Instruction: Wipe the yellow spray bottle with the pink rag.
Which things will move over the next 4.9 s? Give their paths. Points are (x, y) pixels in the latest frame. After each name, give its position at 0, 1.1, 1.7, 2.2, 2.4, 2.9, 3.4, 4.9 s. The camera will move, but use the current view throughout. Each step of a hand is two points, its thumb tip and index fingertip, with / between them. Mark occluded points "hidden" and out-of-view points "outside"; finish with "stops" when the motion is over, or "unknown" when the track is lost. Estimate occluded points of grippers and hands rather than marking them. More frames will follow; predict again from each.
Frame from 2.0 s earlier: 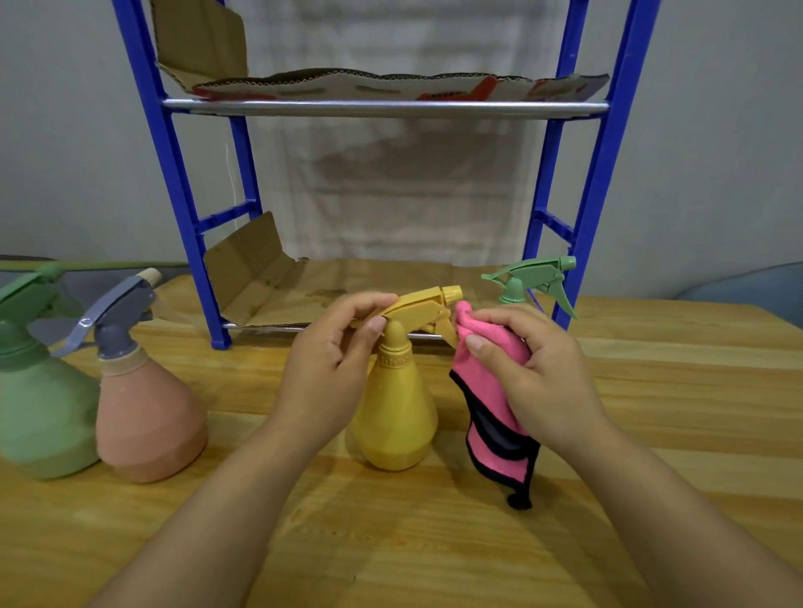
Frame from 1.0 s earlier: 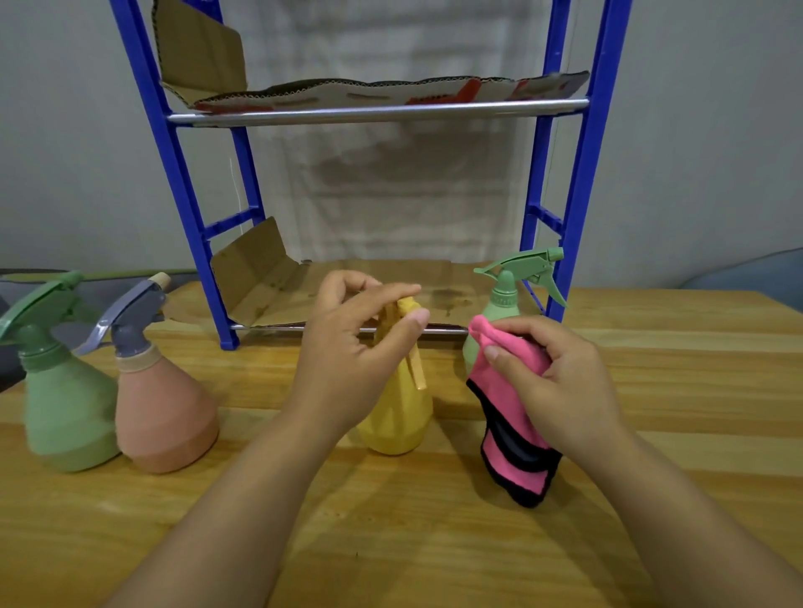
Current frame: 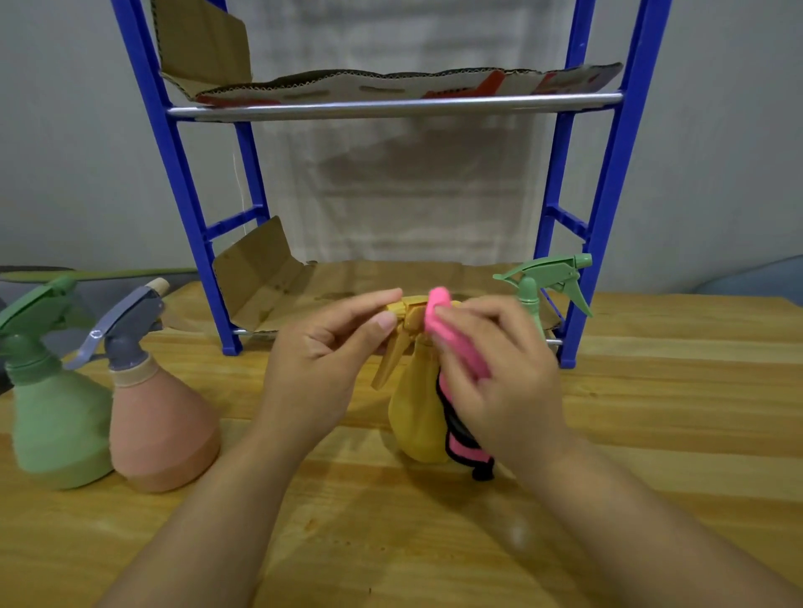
yellow spray bottle: (418, 392) (422, 387) (427, 393) (431, 388) (432, 389) (415, 360) (416, 348) (451, 358)
pink rag with black trim: (459, 376) (465, 395) (487, 443) (493, 423) (493, 432) (459, 402) (459, 391) (492, 404)
left hand: (390, 317)/(403, 287) (416, 323)/(417, 291) (404, 320)/(403, 282) (442, 405)/(405, 341) (450, 423)/(422, 355) (436, 397)/(414, 326) (436, 396)/(415, 333) (417, 392)/(424, 357)
right hand: (438, 328)/(438, 306) (449, 329)/(446, 302) (453, 388)/(449, 359) (485, 372)/(480, 343) (485, 368)/(486, 349) (450, 386)/(445, 334) (454, 382)/(444, 331) (500, 353)/(506, 323)

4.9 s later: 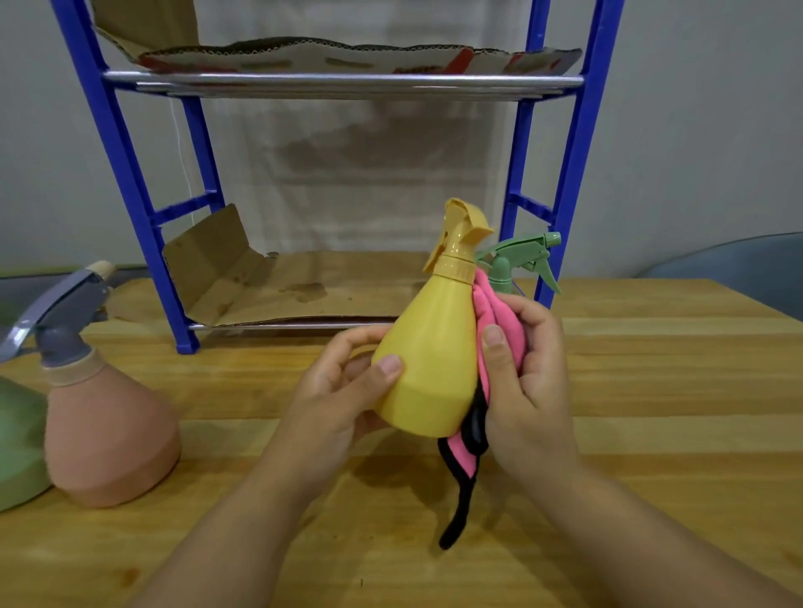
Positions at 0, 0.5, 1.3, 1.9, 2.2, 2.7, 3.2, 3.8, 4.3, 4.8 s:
yellow spray bottle: (437, 333) (429, 337) (418, 339) (428, 337) (424, 343) (436, 337) (414, 320) (410, 300) stops
pink rag with black trim: (481, 376) (478, 380) (464, 375) (478, 382) (475, 383) (484, 383) (464, 381) (461, 382) (462, 376) (466, 368)
left hand: (404, 369)/(407, 335) (408, 377)/(400, 337) (423, 380)/(407, 319) (415, 378)/(412, 332) (435, 397)/(417, 323) (430, 384)/(427, 320) (429, 361)/(411, 322) (388, 332)/(392, 309) (411, 355)/(387, 304) (399, 345)/(382, 305)
right hand: (486, 325)/(491, 294) (473, 321)/(470, 290) (458, 331)/(449, 284) (468, 315)/(456, 282) (464, 320)/(456, 284) (485, 311)/(469, 281) (461, 329)/(455, 284) (466, 334)/(467, 282) (462, 336)/(464, 273) (464, 342)/(485, 302)

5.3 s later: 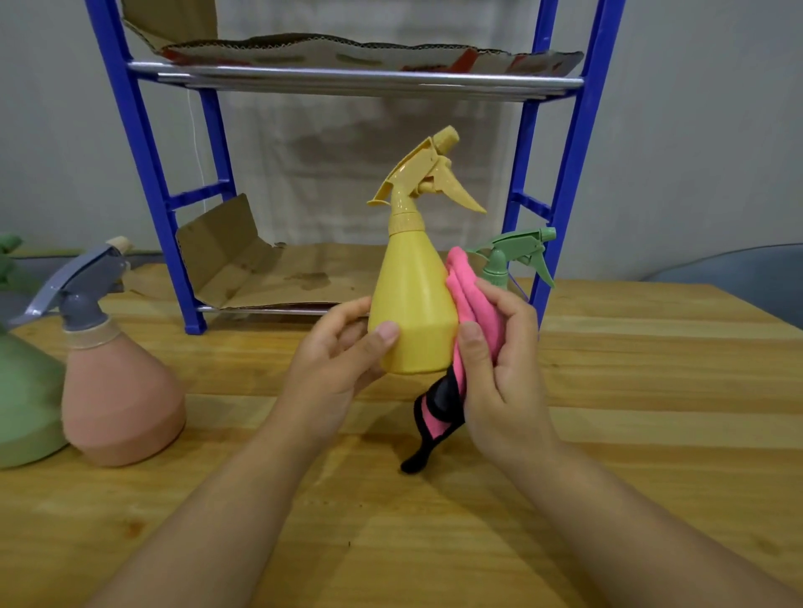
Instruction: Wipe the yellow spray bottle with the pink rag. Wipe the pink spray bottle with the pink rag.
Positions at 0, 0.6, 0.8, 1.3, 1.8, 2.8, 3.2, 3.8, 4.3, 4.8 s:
yellow spray bottle: (412, 276) (419, 281) (413, 282) (420, 289) (407, 309) (410, 327) (423, 312) (411, 292) stops
pink rag with black trim: (459, 345) (467, 355) (462, 347) (469, 357) (463, 395) (507, 387) (504, 381) (479, 399) (325, 414) (273, 338)
left hand: (406, 327)/(391, 298) (406, 340)/(413, 310) (415, 352)/(410, 303) (420, 358)/(418, 304) (420, 363)/(386, 297) (410, 357)/(380, 316) (431, 344)/(390, 323) (374, 372)/(357, 361) (142, 400)/(122, 384) (117, 330)/(89, 294)
right hand: (462, 317)/(471, 277) (478, 305)/(469, 283) (465, 312)/(466, 273) (485, 297)/(463, 281) (457, 318)/(437, 306) (486, 349)/(490, 329) (484, 349)/(487, 329) (445, 360)/(441, 335) (287, 345)/(271, 338) (244, 321)/(237, 280)

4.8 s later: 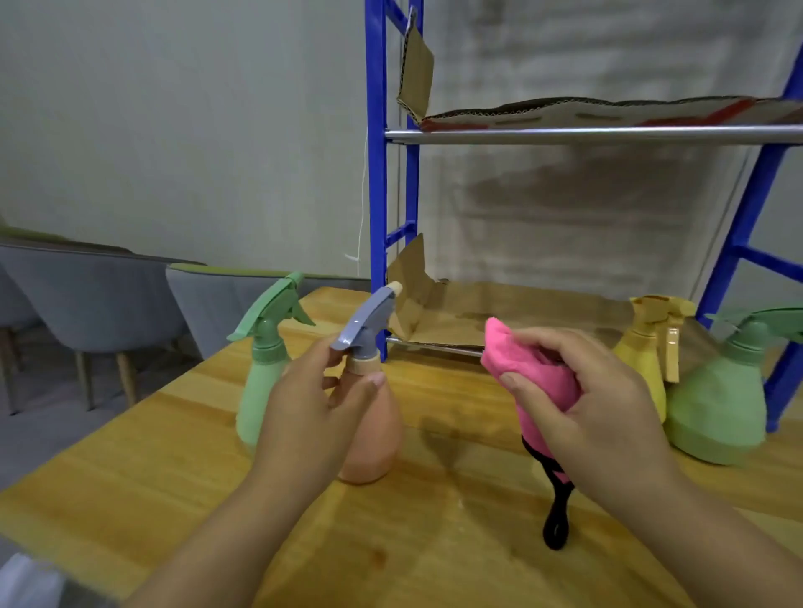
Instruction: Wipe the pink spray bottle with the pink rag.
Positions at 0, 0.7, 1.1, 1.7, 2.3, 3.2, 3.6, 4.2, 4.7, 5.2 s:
pink rag with black trim: (533, 401) (546, 348) (548, 351) (527, 359) (561, 398) (582, 432) (608, 423) (589, 434) (558, 377) (542, 369)
pink spray bottle: (370, 407) (485, 413) (487, 414) (486, 424) (477, 409) (467, 407) (478, 401) (490, 404) (498, 400) (496, 398)
left hand: (386, 370)/(374, 337) (507, 372)/(501, 320) (507, 373)/(508, 318) (486, 344)/(503, 331) (484, 344)/(498, 321) (468, 338)/(484, 305) (475, 343)/(490, 287) (506, 357)/(505, 301) (466, 350)/(470, 325) (481, 352)/(482, 325)
right hand: (500, 377)/(499, 337) (527, 339)/(527, 301) (536, 335)/(535, 307) (523, 358)/(521, 329) (548, 366)/(548, 340) (558, 378)/(541, 351) (599, 363)/(590, 333) (573, 385)/(566, 352) (534, 351)/(540, 323) (527, 343)/(532, 320)

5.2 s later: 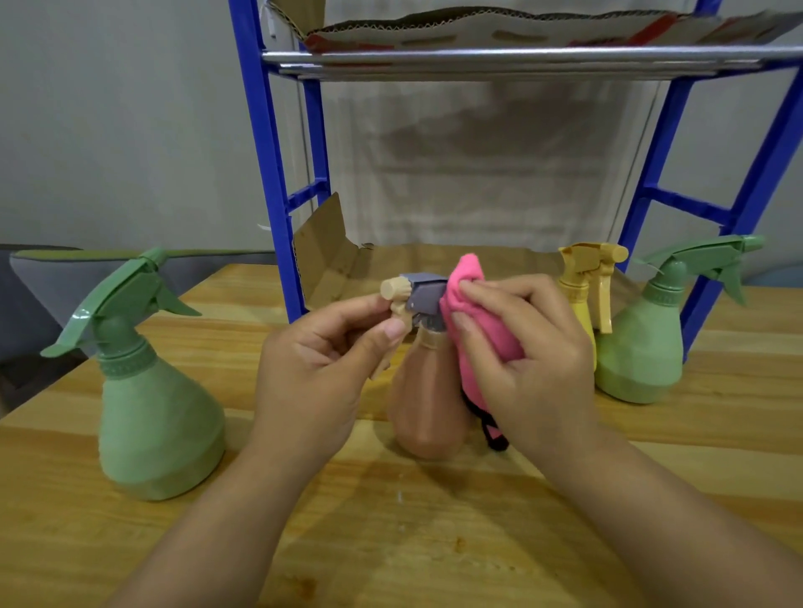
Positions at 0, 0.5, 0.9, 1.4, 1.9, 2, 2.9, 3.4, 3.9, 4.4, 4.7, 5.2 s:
pink rag with black trim: (477, 338) (459, 378) (495, 393) (489, 391) (457, 365) (476, 354) (502, 359) (500, 367) (516, 376) (513, 380) (498, 369) (512, 395)
pink spray bottle: (429, 376) (414, 378) (429, 373) (431, 373) (410, 316) (433, 329) (448, 326) (450, 325) (463, 317) (454, 325) (446, 322) (451, 347)
left hand: (404, 329)/(403, 295) (404, 316)/(401, 287) (425, 354)/(399, 282) (450, 424)/(426, 343) (420, 371)/(409, 303) (437, 391)/(431, 312) (441, 409)/(437, 325) (450, 420)/(433, 315) (449, 392)/(432, 306) (453, 419)/(428, 310) (434, 395)/(431, 317) (432, 408)/(427, 337)
right hand: (457, 310)/(461, 283) (446, 342)/(451, 317) (490, 350)/(491, 323) (478, 349)/(483, 321) (454, 377)/(451, 310) (477, 347)/(468, 289) (497, 319)/(494, 266) (502, 322)/(505, 268) (521, 318)/(509, 263) (516, 316)/(498, 272) (493, 341)/(498, 272) (507, 330)/(493, 280)

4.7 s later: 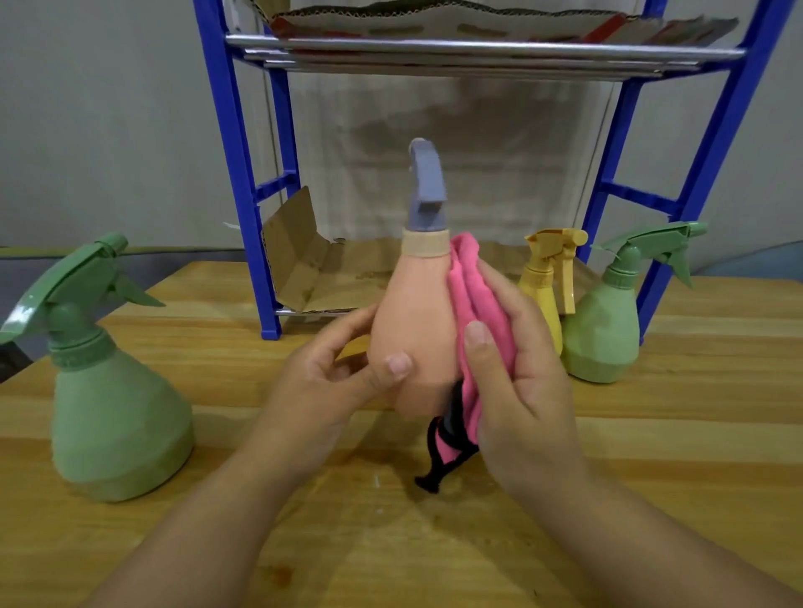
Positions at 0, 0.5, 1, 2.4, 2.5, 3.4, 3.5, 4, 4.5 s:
pink rag with black trim: (470, 345) (484, 368) (480, 372) (502, 346) (492, 338) (483, 330) (488, 327) (497, 331) (509, 346)
pink spray bottle: (419, 301) (425, 324) (422, 332) (452, 287) (447, 286) (434, 278) (430, 275) (438, 271) (447, 270)
left hand: (409, 371)/(404, 299) (407, 383)/(401, 316) (396, 374)/(399, 319) (413, 323)/(425, 302) (403, 322)/(412, 296) (444, 343)/(419, 282) (440, 368)/(411, 287) (424, 338)/(409, 279) (410, 332)/(416, 282)
right hand: (465, 317)/(468, 251) (478, 306)/(463, 257) (471, 309)/(464, 273) (503, 295)/(505, 248) (493, 294)/(519, 245) (486, 318)/(499, 255) (490, 311)/(492, 262) (497, 305)/(500, 253) (520, 287)/(509, 253)

